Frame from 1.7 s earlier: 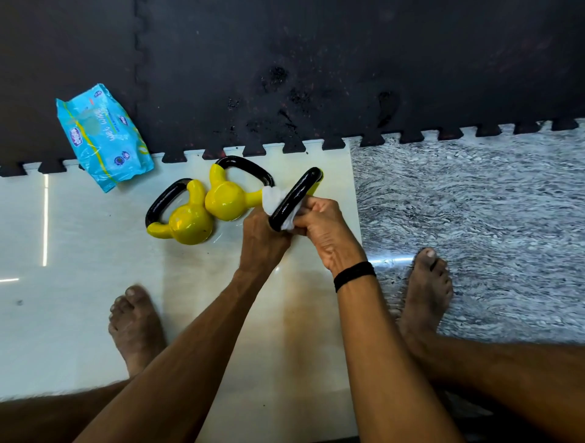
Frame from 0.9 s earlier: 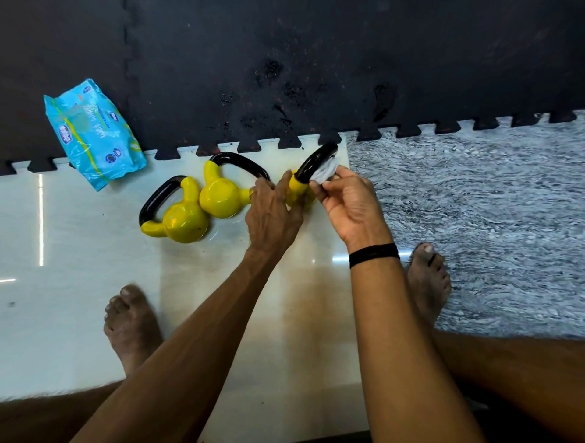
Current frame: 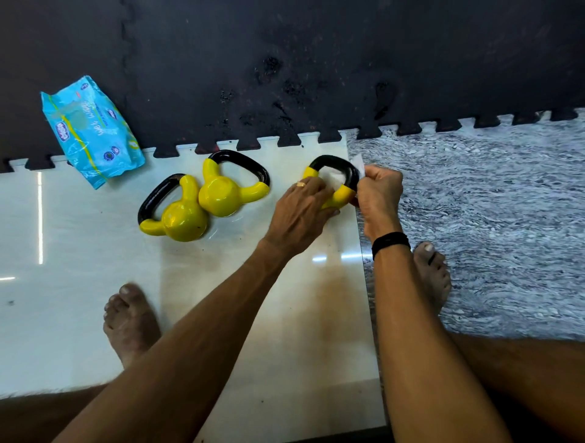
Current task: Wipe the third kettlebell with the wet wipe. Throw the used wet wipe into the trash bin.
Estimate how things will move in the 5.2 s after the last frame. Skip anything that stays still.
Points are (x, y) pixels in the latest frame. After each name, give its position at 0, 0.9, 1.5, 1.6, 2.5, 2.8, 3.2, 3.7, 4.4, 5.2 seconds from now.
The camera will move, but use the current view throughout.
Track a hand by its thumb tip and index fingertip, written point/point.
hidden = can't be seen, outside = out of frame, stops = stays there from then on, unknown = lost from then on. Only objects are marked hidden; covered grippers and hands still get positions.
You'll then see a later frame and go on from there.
yellow kettlebell with black handle: (325, 187) (287, 236) (286, 238) (287, 239) (288, 236) (291, 234) (286, 232) (291, 227) (309, 183) (309, 183)
white wet wipe: (352, 169) (295, 211) (281, 203) (279, 203) (295, 212) (310, 214) (279, 200) (321, 208) (382, 8) hidden
left hand: (333, 211)/(324, 199) (275, 225)/(265, 219) (276, 225)/(264, 213) (275, 226)/(264, 214) (273, 229)/(264, 214) (274, 229)/(264, 216) (276, 227)/(267, 214) (274, 224)/(262, 214) outside/(346, 11) unknown
right hand: (353, 188)/(349, 188) (296, 219)/(301, 212) (283, 210)/(287, 205) (287, 209)/(292, 204) (296, 214)/(306, 209) (317, 221)/(330, 214) (289, 204)/(291, 203) (316, 212)/(331, 214) (377, 24)/(377, 26) unknown

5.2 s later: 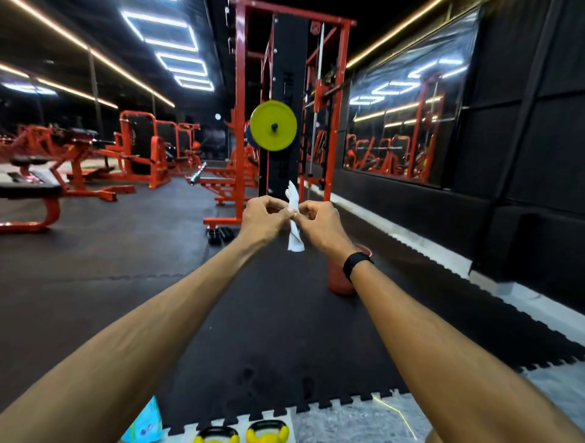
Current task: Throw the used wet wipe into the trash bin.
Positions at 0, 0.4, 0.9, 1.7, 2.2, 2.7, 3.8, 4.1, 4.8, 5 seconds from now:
white wet wipe: (293, 216) (304, 203) (288, 250) (264, 333) (282, 287) (338, 97) (403, 21) (375, 72) (365, 150) (363, 158)
left hand: (293, 208)/(290, 210) (298, 191)/(296, 188) (279, 248)/(274, 230) (262, 326)/(258, 320) (278, 280)/(279, 276) (337, 88)/(333, 95) (397, 26)/(394, 29) (372, 75)/(370, 77) (361, 146)/(359, 149) (359, 154)/(357, 157)
right hand: (291, 208)/(295, 220) (300, 189)/(311, 193) (290, 235)/(289, 238) (264, 328)/(265, 322) (284, 272)/(287, 277) (340, 83)/(341, 93) (403, 23)/(403, 26) (377, 72)/(378, 72) (369, 147)/(369, 146) (366, 155)/(366, 155)

